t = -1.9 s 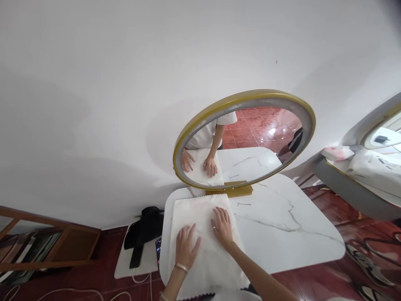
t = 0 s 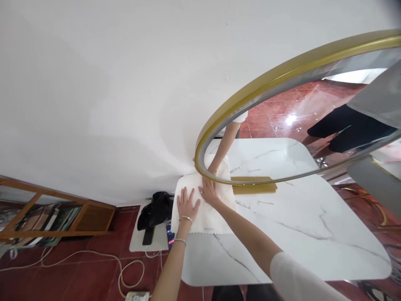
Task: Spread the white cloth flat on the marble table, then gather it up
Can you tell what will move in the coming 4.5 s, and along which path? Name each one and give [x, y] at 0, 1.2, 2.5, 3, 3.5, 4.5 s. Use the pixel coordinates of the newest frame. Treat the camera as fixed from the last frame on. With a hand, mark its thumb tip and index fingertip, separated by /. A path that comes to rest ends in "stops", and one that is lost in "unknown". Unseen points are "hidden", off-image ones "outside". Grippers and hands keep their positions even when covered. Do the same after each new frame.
white cloth: [202, 205] [251, 235] [255, 223] [265, 216] outside [337, 129]
left hand: [197, 200]/[193, 189] [246, 241]/[242, 222] unknown
right hand: [200, 187]/[202, 178] [259, 234]/[255, 222] [259, 228]/[260, 213] [263, 224]/[260, 217] [318, 243]/[346, 225] outside

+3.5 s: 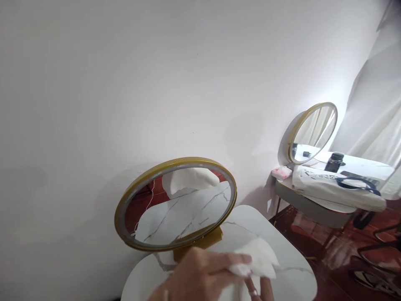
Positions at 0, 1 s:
white cloth: [247, 268] [199, 190]
left hand: [228, 283]/[255, 280] [211, 165]/[216, 163]
right hand: [237, 288]/[247, 255] [223, 177]/[227, 167]

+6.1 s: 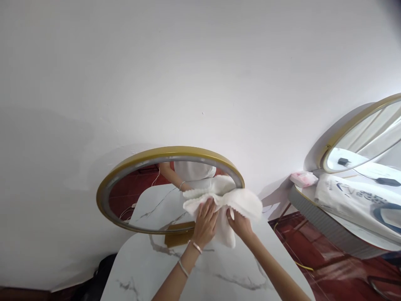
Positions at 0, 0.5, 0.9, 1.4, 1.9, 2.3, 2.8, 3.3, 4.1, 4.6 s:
white cloth: [224, 211] [219, 234] [220, 240] [232, 256] outside outside outside outside [265, 293] [250, 259]
left hand: [214, 217]/[220, 207] [209, 249]/[215, 234] [202, 245]/[193, 238] [208, 264]/[202, 251] [190, 281]/[189, 265] outside outside outside [214, 242]/[218, 242] [226, 242]/[222, 228]

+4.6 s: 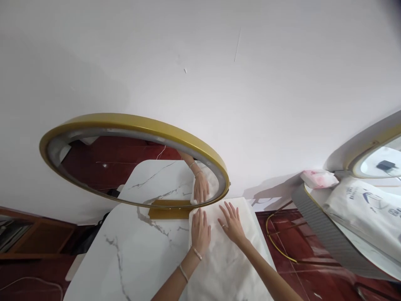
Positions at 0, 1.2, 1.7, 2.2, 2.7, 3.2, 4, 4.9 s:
white cloth: [226, 247] [225, 232] [226, 246] [229, 220] [236, 263] [233, 254] [183, 269] [132, 256]
left hand: [207, 226]/[206, 213] [211, 204]/[209, 198] [217, 262]/[216, 242] [224, 228]/[221, 212] [223, 274]/[223, 253] [212, 232]/[206, 216] [174, 296]/[168, 267] [132, 230]/[132, 218]
right hand: [221, 219]/[220, 207] [227, 205]/[229, 195] [236, 250]/[237, 232] [238, 217]/[239, 204] [253, 278]/[254, 257] [240, 267]/[242, 248] [188, 238]/[196, 223] [141, 229]/[147, 215]

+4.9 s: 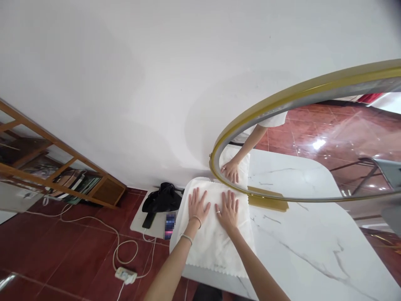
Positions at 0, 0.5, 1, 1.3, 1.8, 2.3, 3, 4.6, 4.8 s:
white cloth: [214, 226] [213, 209] [213, 206] [214, 208] [211, 219] [202, 219] [245, 251] outside outside
left hand: [208, 203]/[207, 191] [207, 189]/[204, 179] [211, 188]/[209, 179] [206, 202]/[204, 190] [198, 222]/[197, 207] [188, 223]/[185, 210] [227, 251]/[228, 234] unknown
right hand: [218, 204]/[224, 192] [213, 186]/[217, 178] [217, 190]/[212, 184] [212, 194]/[212, 185] [209, 220]/[211, 205] [199, 229]/[198, 216] [254, 258]/[251, 249] [363, 244]/[354, 215] unknown

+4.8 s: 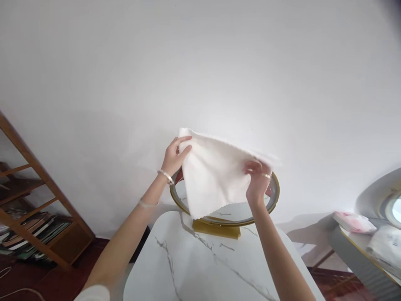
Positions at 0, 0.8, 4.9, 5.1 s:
white cloth: [218, 171] [238, 172] [235, 169] [261, 178]
left hand: [192, 147]/[193, 141] [248, 154]/[250, 151] [229, 167]/[224, 154] [249, 180]/[259, 171]

